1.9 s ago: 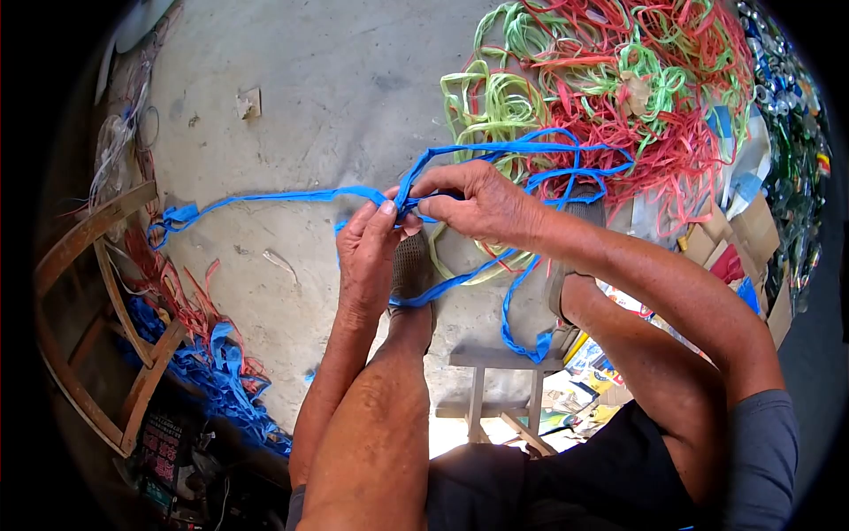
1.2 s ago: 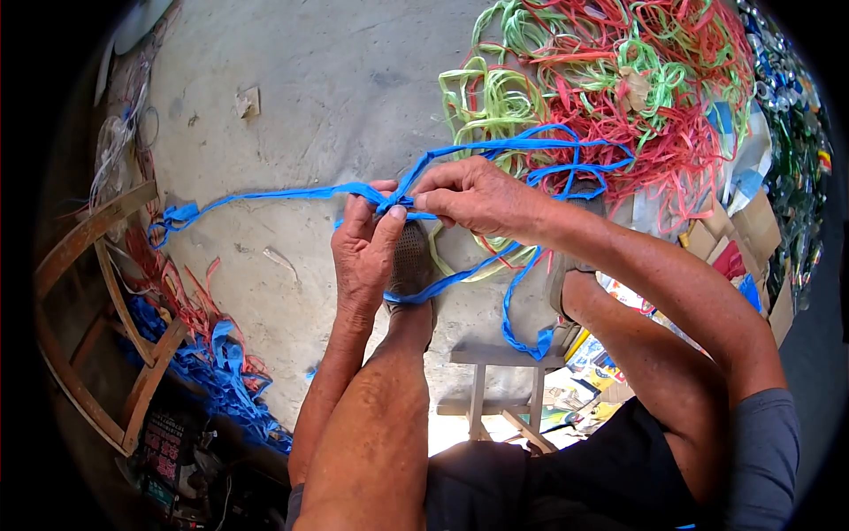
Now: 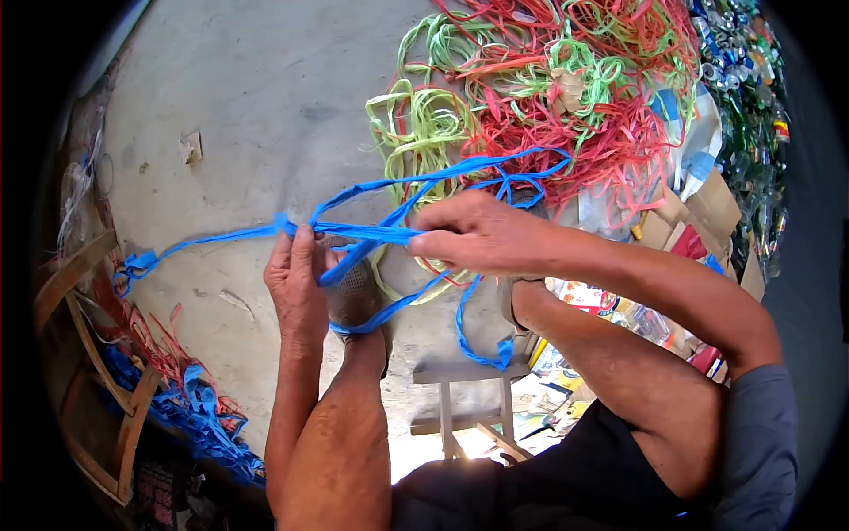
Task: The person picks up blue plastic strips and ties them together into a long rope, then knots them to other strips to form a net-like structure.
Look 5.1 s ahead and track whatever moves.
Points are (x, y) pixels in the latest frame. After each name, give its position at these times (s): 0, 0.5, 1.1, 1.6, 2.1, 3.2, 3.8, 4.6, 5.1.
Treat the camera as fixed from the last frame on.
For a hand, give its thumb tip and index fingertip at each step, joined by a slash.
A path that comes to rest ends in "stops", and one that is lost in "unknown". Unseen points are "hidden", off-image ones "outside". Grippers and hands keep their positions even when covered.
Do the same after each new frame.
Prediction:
knotted long blue plastic strips: (316, 228) (312, 221) (318, 212) (315, 216) (322, 220) (338, 230) (333, 237) (338, 237) (344, 233)
left hand: (303, 228)/(317, 239) (294, 225)/(312, 231) (291, 222)/(305, 229) (298, 223)/(313, 231) (308, 226)/(320, 235) (321, 235)/(321, 259) (325, 237)/(329, 254) (326, 235)/(336, 250) (332, 232)/(342, 247)
right hand: (423, 250)/(431, 257) (636, 258)/(637, 264) (714, 211)/(714, 220) (692, 192)/(688, 193) (576, 154)/(579, 145) (546, 74)/(540, 85) (562, 46)/(558, 40) (451, 150)/(438, 133) (511, 39)/(515, 40)

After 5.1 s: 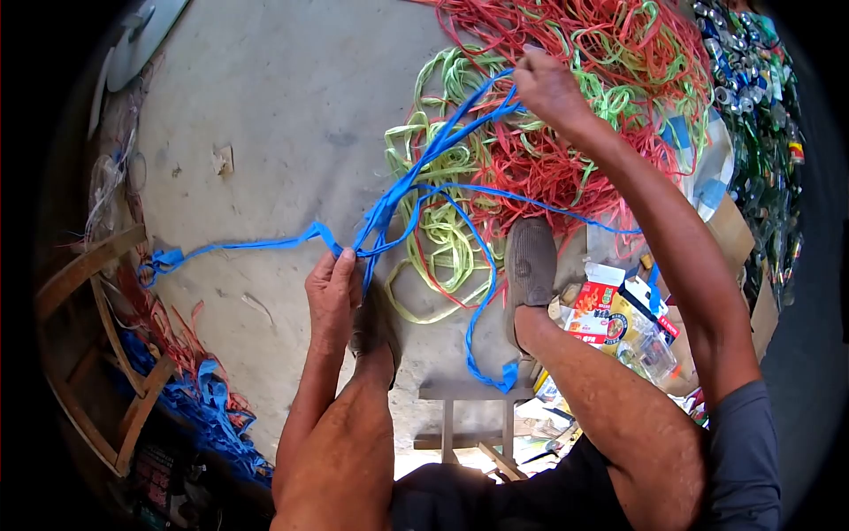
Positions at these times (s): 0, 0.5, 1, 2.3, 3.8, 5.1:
knotted long blue plastic strips: (358, 252) (359, 255) (355, 255) (346, 244) (345, 217) (329, 212)
left hand: (348, 251)/(356, 265) (350, 253)/(357, 269) (347, 255)/(355, 273) (336, 242)/(346, 259) (331, 283)/(339, 290) (315, 456)/(318, 464)
right hand: (517, 74)/(521, 75) (461, 145)/(453, 134) (496, 142)/(501, 136) (392, 69)/(399, 79) (349, 213)/(360, 216) (330, 214)/(343, 214)

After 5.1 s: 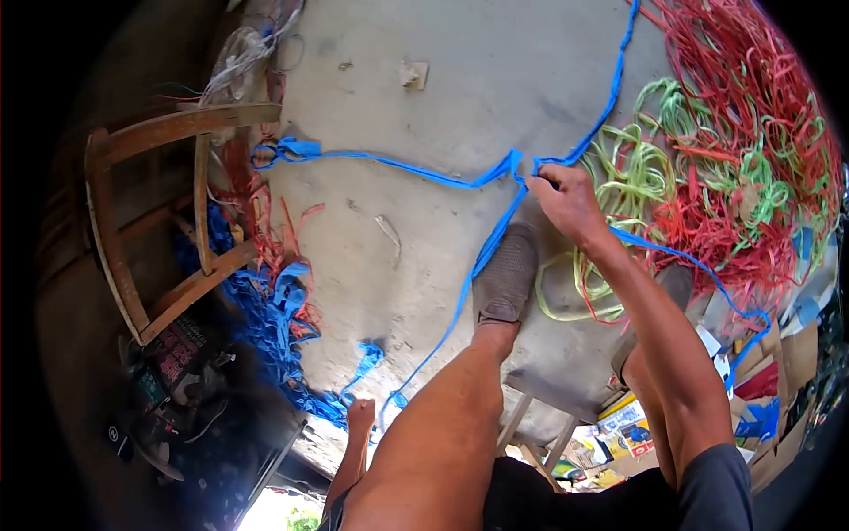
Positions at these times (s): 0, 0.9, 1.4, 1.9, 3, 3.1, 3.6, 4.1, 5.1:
knotted long blue plastic strips: (531, 178) (533, 203) (494, 204) (468, 198) (458, 191) (456, 191) (459, 188) (459, 200) (467, 209)
left hand: (367, 396)/(365, 405) (293, 166)/(289, 148) (242, 162)/(240, 163) (304, 163)/(288, 144) (408, 180)/(409, 169) (444, 191)/(445, 179) (462, 187)/(457, 177) (462, 184)/(456, 173) (459, 180)/(453, 169)
right hand: (533, 181)/(543, 186) (523, 191)/(532, 202) (479, 188)/(489, 201) (463, 187)/(470, 193) (465, 187)/(467, 189) (465, 187)/(468, 189) (548, 107)/(556, 111) (612, 2)/(621, 16) outside

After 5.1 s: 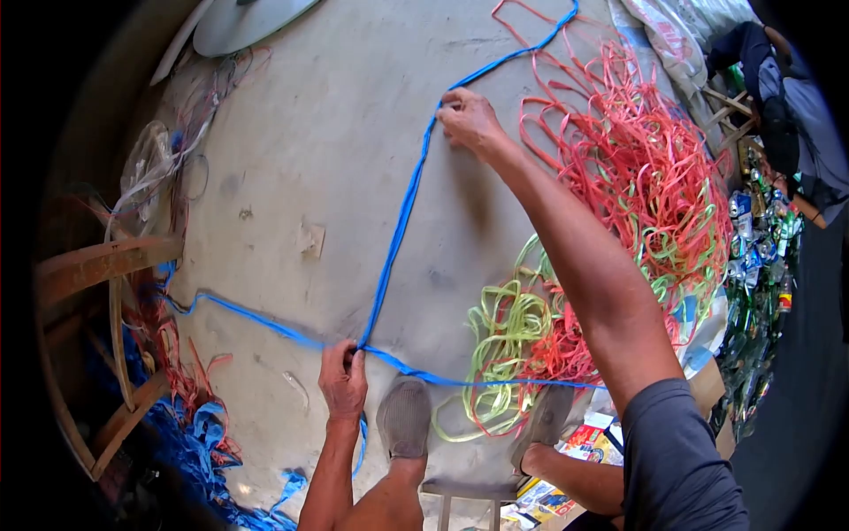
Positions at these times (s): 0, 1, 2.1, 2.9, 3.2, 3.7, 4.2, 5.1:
knotted long blue plastic strips: (361, 346) (351, 334) (351, 306) (366, 330) (369, 326) (365, 333) (365, 333) (366, 323)
short blue plastic strip with wide end: (291, 485) (291, 485) (291, 485) (291, 485) (291, 485) (289, 487) (226, 502) (236, 500)
left hand: (359, 354)/(354, 345) (362, 354)/(358, 348) (344, 396)/(333, 382) (334, 498)/(323, 492) (330, 495)/(330, 495) (302, 487)/(300, 481) (231, 516)/(218, 510) (349, 521)/(335, 504)
right hand: (443, 111)/(442, 103) (519, 404)/(520, 400) (603, 416)/(599, 402) (562, 496)/(556, 482) (540, 511)/(534, 498) (537, 509)/(532, 497) (537, 494)/(533, 482) (535, 477)/(533, 466)

